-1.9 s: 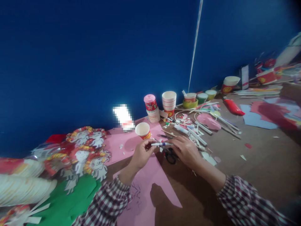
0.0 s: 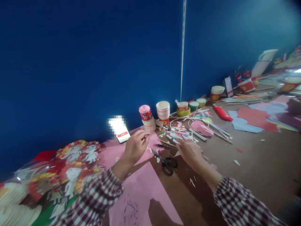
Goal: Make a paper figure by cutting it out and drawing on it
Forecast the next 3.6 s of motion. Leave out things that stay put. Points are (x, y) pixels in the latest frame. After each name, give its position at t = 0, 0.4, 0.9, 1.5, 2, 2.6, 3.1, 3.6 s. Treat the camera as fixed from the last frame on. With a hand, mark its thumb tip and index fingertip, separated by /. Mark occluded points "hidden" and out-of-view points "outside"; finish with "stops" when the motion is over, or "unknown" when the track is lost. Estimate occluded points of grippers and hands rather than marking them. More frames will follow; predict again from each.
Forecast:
white marker with purple band: (176, 141) (173, 137) (178, 135) (178, 135) (178, 135) (178, 135) (178, 135) hidden
pink paper circle: (144, 109) (144, 109) hidden hidden (147, 109) (146, 107) (139, 98) hidden
red patterned paper cup: (146, 114) (146, 114) (146, 114) (146, 114) (149, 115) (147, 113) (145, 105) (173, 144)
left hand: (149, 136)/(151, 135) (160, 113)/(161, 113) (160, 109)/(159, 112) (162, 108)/(163, 109) (150, 114)/(150, 106) (150, 113)/(149, 106) (146, 104)/(145, 97) (175, 154)/(176, 135)
right hand: (179, 144)/(177, 143) (174, 144)/(172, 142) (170, 146)/(166, 143) (169, 147)/(165, 143) (169, 147)/(165, 145) (168, 148)/(165, 145) (169, 147)/(166, 139) (166, 156)/(174, 134)

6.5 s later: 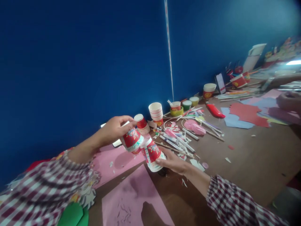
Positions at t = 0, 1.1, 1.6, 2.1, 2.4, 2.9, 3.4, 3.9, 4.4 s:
red patterned paper cup: (132, 138) (141, 182) stops
short stack of red paper cups: (153, 155) (154, 153) (134, 111) (139, 119) stops
left hand: (137, 121)/(135, 124) (159, 160)/(152, 137) (136, 108)/(129, 102) (143, 120)/(134, 113) (146, 133)/(144, 134) (155, 142)/(157, 141) unknown
right hand: (157, 161)/(149, 151) (153, 165)/(155, 144) (154, 163)/(154, 142) (153, 165)/(152, 144) (155, 158)/(154, 142) (159, 152)/(158, 140) (159, 152)/(158, 147) stops

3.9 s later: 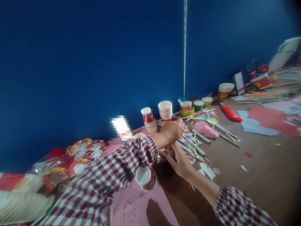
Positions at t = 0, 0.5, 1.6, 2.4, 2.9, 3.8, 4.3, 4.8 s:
left hand: (183, 126)/(181, 126) (193, 127)/(189, 124) (160, 130)/(160, 125) (127, 218)/(125, 198) outside/(120, 204) outside/(124, 204) stops
right hand: (167, 152)/(166, 148) (166, 153)/(166, 148) (164, 154)/(163, 146) (169, 156)/(166, 147) (172, 152)/(171, 144) (169, 160)/(166, 152) (148, 192)/(149, 167) (145, 190)/(144, 167)

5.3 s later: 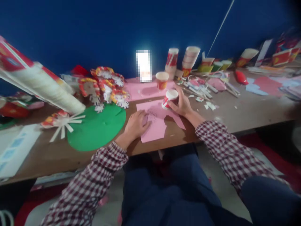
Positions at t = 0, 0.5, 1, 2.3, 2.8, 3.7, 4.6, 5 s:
red patterned paper cup: (170, 99) (168, 98) (162, 102) (158, 101) (156, 103) (154, 107) (152, 107) (151, 108)
left hand: (150, 123)/(148, 114) (152, 122)/(148, 115) (151, 120)/(148, 115) (158, 109)/(155, 112) (146, 104)/(147, 107) (141, 104)/(142, 111) (141, 103)/(141, 110) (137, 103)/(141, 109)
right hand: (168, 104)/(173, 87) (167, 102)/(171, 85) (161, 104)/(165, 88) (163, 99)/(163, 95) (159, 106)/(160, 100) (155, 114)/(156, 104) stops

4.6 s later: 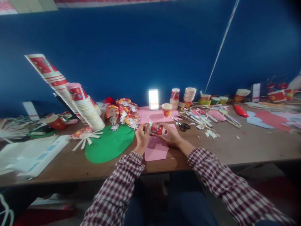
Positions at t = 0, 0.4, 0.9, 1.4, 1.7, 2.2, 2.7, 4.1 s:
left hand: (148, 124)/(147, 130) (145, 124)/(147, 130) (154, 127)/(150, 132) (148, 124)/(148, 131) (143, 123)/(146, 129) (149, 124)/(148, 130) (147, 124)/(148, 129) (152, 127)/(151, 133)

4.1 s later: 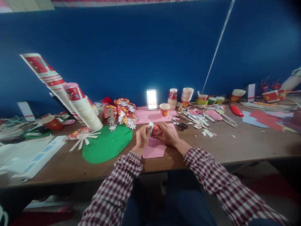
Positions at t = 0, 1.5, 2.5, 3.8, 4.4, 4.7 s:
right hand: (154, 137)/(154, 124) (154, 136)/(155, 124) (155, 135)/(157, 122) (155, 133)/(159, 121) stops

